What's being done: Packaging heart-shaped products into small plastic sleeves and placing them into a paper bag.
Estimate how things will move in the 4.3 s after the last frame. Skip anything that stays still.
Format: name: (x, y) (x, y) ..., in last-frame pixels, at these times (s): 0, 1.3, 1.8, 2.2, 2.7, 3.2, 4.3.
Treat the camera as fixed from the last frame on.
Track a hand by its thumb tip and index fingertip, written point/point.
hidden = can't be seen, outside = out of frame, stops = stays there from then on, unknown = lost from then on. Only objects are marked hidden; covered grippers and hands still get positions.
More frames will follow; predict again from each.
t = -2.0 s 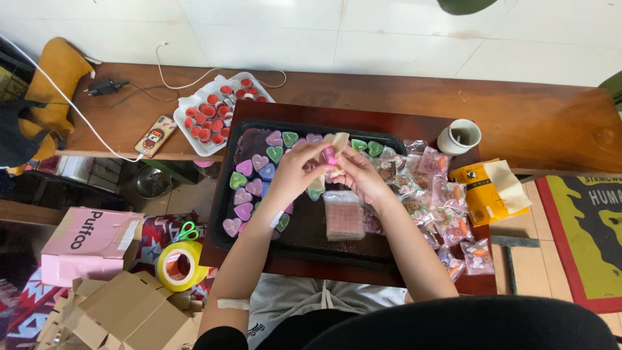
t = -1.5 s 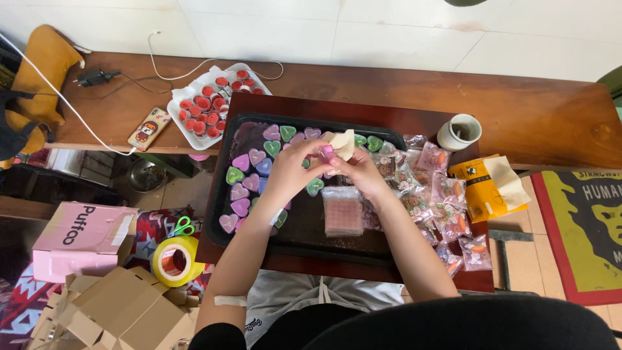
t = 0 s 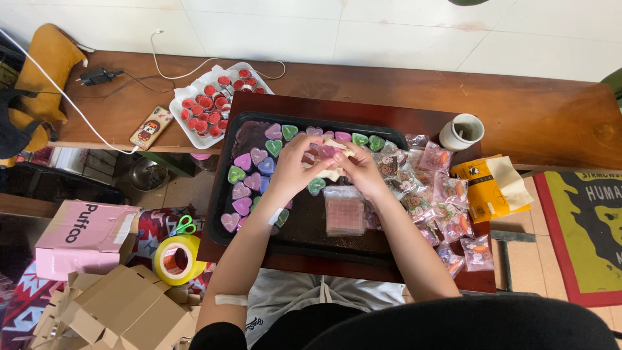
pink heart-shaped candle: (326, 152) (305, 140) (311, 168) hidden hidden hidden (324, 180)
cream paper tissue: (332, 165) (336, 170) (307, 219) (320, 215) (313, 206) stops
green heart-shaped candle: (316, 186) (316, 186) (316, 186) (316, 186) (323, 170) (302, 220) (302, 220)
left hand: (331, 161)/(323, 142) (321, 147)/(307, 128) (327, 176)/(316, 168) (323, 207)/(304, 203) (322, 203)/(303, 201) (310, 185)/(300, 175) (332, 191)/(332, 173)
right hand: (338, 154)/(331, 141) (340, 161)/(334, 160) (314, 226)/(307, 205) (327, 190)/(318, 180) (321, 187)/(318, 158) (313, 224)/(307, 195) (345, 216)/(353, 208)

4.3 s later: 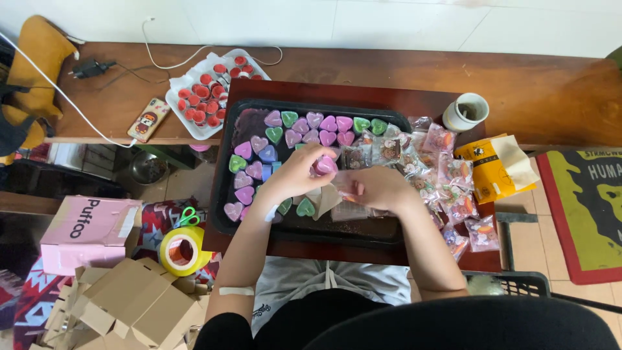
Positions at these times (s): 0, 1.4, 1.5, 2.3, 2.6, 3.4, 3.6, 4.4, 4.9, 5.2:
pink heart-shaped candle: (326, 165) (343, 201) (343, 193) (319, 131) (315, 129) (323, 137) (331, 146) stops
pink printed plastic sleeve: (348, 194) (383, 109) (370, 108) (342, 122) (336, 126) (307, 139) (319, 146) (316, 165) stops
left hand: (334, 176)/(333, 157) (349, 211)/(354, 194) (350, 202)/(356, 187) (326, 141)/(309, 113) (326, 140)/(306, 112) (333, 149)/(311, 123) (338, 155)/(324, 128) (320, 154)/(311, 116) (319, 153)/(313, 120) (319, 153)/(313, 121)
right hand: (348, 200)/(356, 192) (406, 107)/(405, 104) (395, 109)/(393, 107) (358, 128)/(355, 121) (353, 130)/(355, 121) (336, 147)/(348, 131) (321, 161)/(336, 130) (333, 159)/(336, 129) (338, 161)/(336, 131) (339, 164)/(333, 134)

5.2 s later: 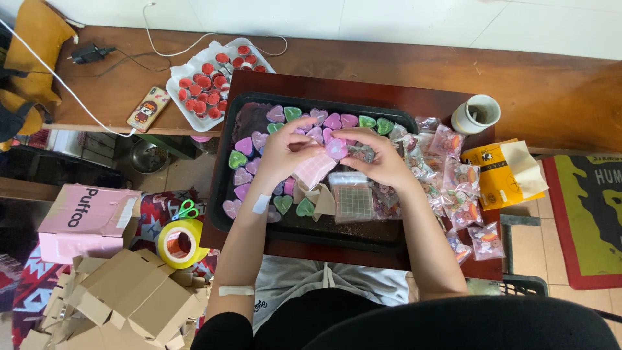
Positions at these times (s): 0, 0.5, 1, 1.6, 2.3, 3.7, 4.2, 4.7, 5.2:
pink printed plastic sleeve: (315, 167) (316, 165) (317, 163) (316, 157) (327, 148) (338, 153) (338, 157) (336, 160) (340, 155)
left hand: (321, 152)/(316, 120) (323, 153)/(321, 126) (324, 153)/(325, 129) (319, 140)/(324, 126) (320, 139)/(323, 132) (325, 143)/(326, 129) (321, 144)/(330, 142) (323, 144)/(329, 145) (328, 149)/(323, 118)
right hand: (342, 164)/(336, 134) (339, 167)/(330, 139) (337, 169)/(327, 141) (329, 166)/(325, 137) (335, 151)/(333, 143) (351, 138)/(353, 131) (351, 144)/(354, 145) (362, 149)/(353, 150) (356, 146)/(359, 131)

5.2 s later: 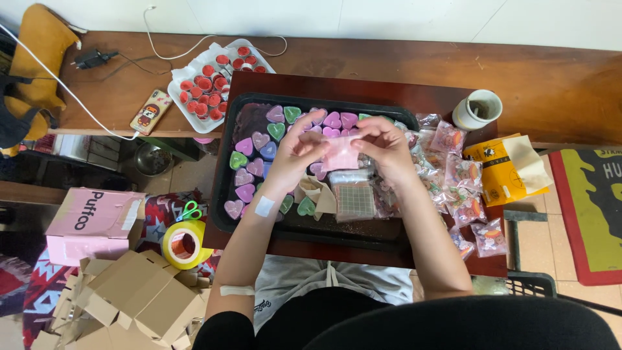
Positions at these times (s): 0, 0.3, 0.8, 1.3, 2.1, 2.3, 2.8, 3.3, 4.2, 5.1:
pink heart-shaped candle: (339, 155) (345, 157) (354, 159) hidden hidden hidden hidden hidden hidden hidden
cream paper tissue: (317, 194) (317, 194) (317, 194) (317, 194) (317, 194) (317, 194) (321, 193) (320, 172) (358, 143) (333, 155)
pink printed plastic sleeve: (339, 154) (345, 157) (354, 159) (416, 150) (406, 159) stops
left hand: (327, 148)/(322, 117) (327, 152)/(323, 135) (337, 157)/(333, 138) (339, 164)/(339, 148) (325, 157)/(322, 149) (302, 152)/(297, 142) (312, 165)/(303, 159) (296, 139)/(295, 138) (319, 185)/(301, 167) (339, 163)/(333, 136)
right hand: (355, 144)/(358, 129) (362, 150)/(372, 140) (370, 152)/(379, 139) (409, 148)/(409, 144) (361, 167)/(362, 161) (337, 200)/(339, 184) (317, 209)/(323, 187) (341, 159)/(338, 156) (391, 137)/(389, 129) (355, 147)/(345, 135)

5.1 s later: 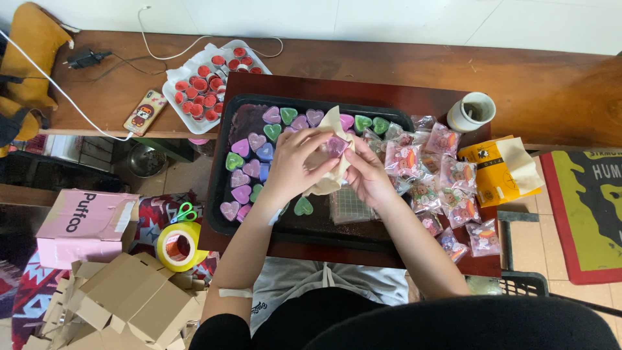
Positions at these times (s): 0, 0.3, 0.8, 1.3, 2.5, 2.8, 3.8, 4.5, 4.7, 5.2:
cream paper tissue: (330, 156) (331, 167) (330, 168) (334, 167) (336, 185) (340, 191) (339, 184) (312, 156) (303, 149) (303, 149)
green heart-shaped candle: (303, 206) (303, 206) (303, 206) (303, 206) (303, 206) (303, 206) (303, 206) (303, 206) (303, 206) (312, 186)
lilac heart-shaped candle: (336, 146) (335, 152) (335, 150) (334, 152) (330, 153) (330, 155) (331, 152) (286, 142) (285, 148) (282, 150)
left hand: (336, 164)/(330, 136) (333, 168)/(331, 141) (335, 166)/(331, 141) (338, 170)/(334, 143) (334, 170)/(328, 141) (334, 173)/(328, 143) (333, 166)/(338, 142) (295, 145)/(295, 125) (293, 149)/(291, 132) (287, 151)/(286, 137)
right hand: (352, 147)/(342, 135) (345, 155)/(344, 145) (347, 154)/(344, 143) (349, 150)/(344, 144) (338, 162)/(335, 143) (337, 167)/(335, 142) (331, 168)/(335, 147) (325, 182)/(334, 165) (309, 229)/(296, 197) (318, 200)/(309, 177)

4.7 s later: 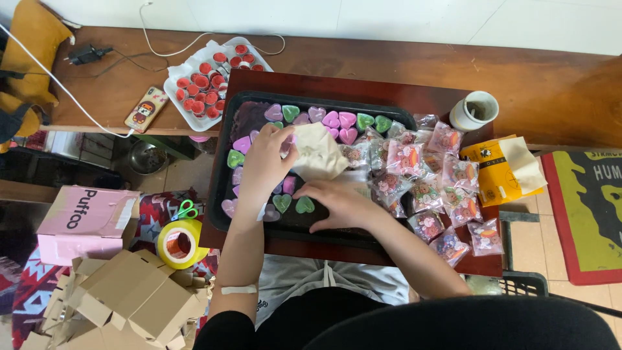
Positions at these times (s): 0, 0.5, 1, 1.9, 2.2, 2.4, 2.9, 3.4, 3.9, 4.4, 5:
green heart-shaped candle: (304, 204) (314, 184) (315, 192) (315, 192) (315, 192) (315, 192) (315, 192) (315, 192) (315, 192) hidden hidden
lilac heart-shaped candle: (287, 146) (284, 147) (313, 155) hidden hidden hidden hidden (324, 144) (334, 147) (336, 155) (337, 154)
green checked printed plastic sleeve: (356, 184) (356, 184) (351, 198) (352, 172) (367, 160) (368, 158) (380, 133) (369, 139) (361, 149) stops
left hand: (295, 146)/(293, 129) (289, 149)/(288, 134) (326, 157)/(324, 153) (338, 196)/(325, 199) (343, 200)/(330, 202) (346, 205)/(330, 205) (346, 188)/(333, 195) (335, 153)/(321, 131) (343, 160)/(334, 134) (343, 164)/(337, 140) (342, 165)/(342, 136)
right hand: (310, 227)/(297, 195) (319, 198)/(310, 175) (360, 216)/(353, 190) (358, 165)/(358, 160) (371, 149)/(372, 142) (373, 144)/(375, 140) (401, 129)/(402, 126) (378, 139)/(391, 124) (365, 146)/(371, 133) (367, 144)/(379, 127) (368, 143)/(381, 127)

